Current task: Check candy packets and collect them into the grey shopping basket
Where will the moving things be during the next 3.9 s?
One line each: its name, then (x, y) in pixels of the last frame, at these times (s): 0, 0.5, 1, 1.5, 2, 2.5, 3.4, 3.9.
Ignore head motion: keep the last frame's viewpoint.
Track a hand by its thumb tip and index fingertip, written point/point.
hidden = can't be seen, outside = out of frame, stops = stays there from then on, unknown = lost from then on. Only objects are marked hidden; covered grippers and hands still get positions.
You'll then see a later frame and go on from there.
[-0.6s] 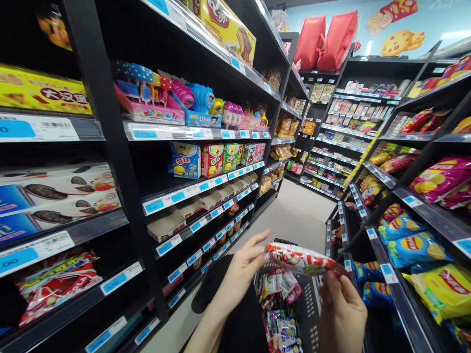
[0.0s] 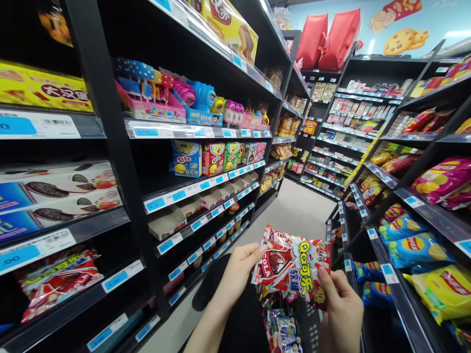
red QQ cola gummy packet: (293, 265) (310, 300) (307, 286) (279, 252) (291, 264) (288, 271) (298, 269) (291, 268)
left hand: (269, 246)/(271, 263) (271, 301)/(299, 275) (302, 284)/(297, 249) (285, 258)/(268, 240) (278, 275)/(268, 223) (277, 267)/(276, 273) (277, 262)/(279, 260) (267, 243)/(258, 265)
right hand: (316, 271)/(314, 282) (333, 278)/(331, 279) (338, 271)/(321, 254) (302, 273)/(318, 251) (314, 285)/(329, 260) (317, 281)/(315, 281) (322, 273)/(321, 264) (319, 269)/(320, 285)

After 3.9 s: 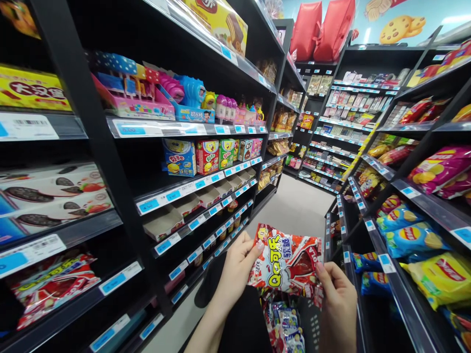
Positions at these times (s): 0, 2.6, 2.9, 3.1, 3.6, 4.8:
red QQ cola gummy packet: (56, 284) (81, 306) (192, 268) (237, 227) (262, 267) (269, 274)
left hand: (262, 240)/(254, 262) (94, 304)/(124, 283) (197, 261)/(213, 249) (238, 226)/(246, 216) (248, 270)/(251, 238) (262, 264)/(257, 273)

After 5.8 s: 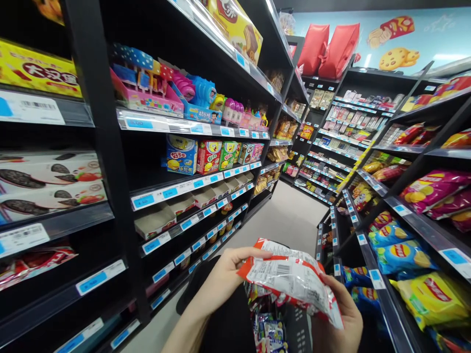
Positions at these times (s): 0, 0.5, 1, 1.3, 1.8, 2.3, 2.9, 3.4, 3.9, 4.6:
red QQ cola gummy packet: (291, 279) (282, 269) (282, 253) (279, 258) (292, 276) (290, 279) (291, 290) (293, 263) (284, 271) (296, 303)
left hand: (264, 266)/(271, 259) (256, 248)/(253, 267) (279, 264)/(273, 244) (272, 259)/(270, 235) (270, 276)/(267, 231) (272, 273)/(269, 279) (267, 266)/(271, 264) (266, 250)/(258, 270) unknown
right hand: (314, 288)/(319, 279) (314, 275)/(311, 292) (287, 267)/(283, 272) (299, 277)/(299, 265) (316, 296)/(319, 287) (320, 286)/(315, 291) (326, 281)/(319, 281) (314, 274)/(311, 278) (311, 275)/(310, 288) (308, 271)/(297, 265)

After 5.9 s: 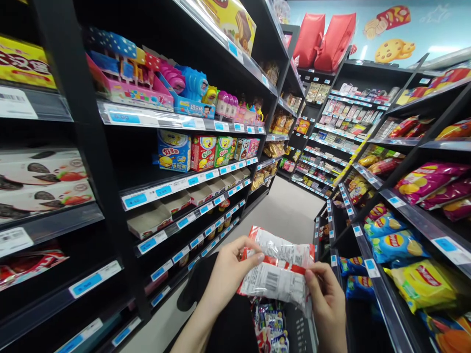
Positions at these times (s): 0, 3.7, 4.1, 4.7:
red QQ cola gummy packet: hidden (48, 286) (161, 256) (277, 249)
left hand: (265, 253)/(258, 254) (74, 269)/(77, 272) (145, 260)/(177, 245) (260, 261)/(252, 217)

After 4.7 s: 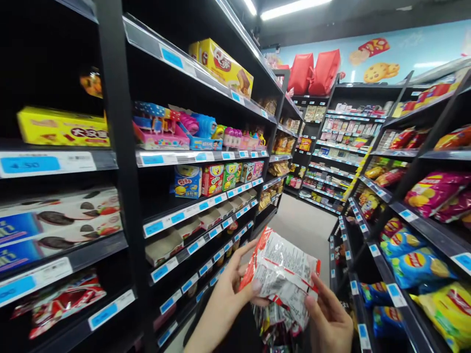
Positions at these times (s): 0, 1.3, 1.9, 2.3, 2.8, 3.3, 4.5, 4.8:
red QQ cola gummy packet: (283, 274) (289, 302) (288, 290) (286, 290) (288, 262) (299, 302) (299, 310) (309, 301)
left hand: (264, 285)/(258, 242) (263, 294)/(274, 281) (260, 268)/(254, 288) (260, 267)/(260, 289) (283, 279)/(283, 262) (285, 310)/(277, 256) (274, 277)/(274, 281) (281, 302)/(288, 281)

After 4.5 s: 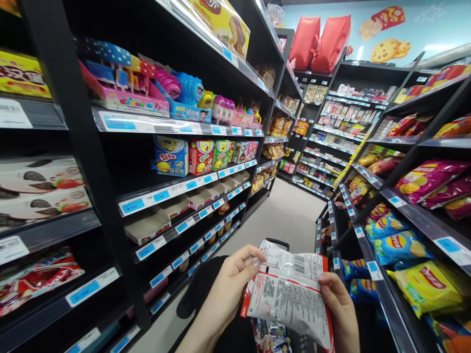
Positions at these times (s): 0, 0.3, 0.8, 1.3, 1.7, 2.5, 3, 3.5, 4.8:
red QQ cola gummy packet: (288, 291) (299, 282) (286, 277) (286, 272) (276, 267) (277, 277) (281, 280) (292, 289) (33, 283)
left hand: (264, 260)/(263, 263) (270, 285)/(279, 263) (260, 253)/(249, 280) (260, 247)/(260, 262) (272, 257)/(298, 272) (260, 266)/(261, 229) (270, 272)/(270, 281) (287, 277)/(279, 259) (74, 277)/(62, 269)
right hand: (322, 282)/(320, 285) (342, 291)/(324, 274) (315, 279)/(313, 294) (313, 281)/(307, 289) (286, 274)/(274, 271) (306, 282)/(307, 276) (313, 281)/(309, 294) (314, 282)/(306, 272) unknown

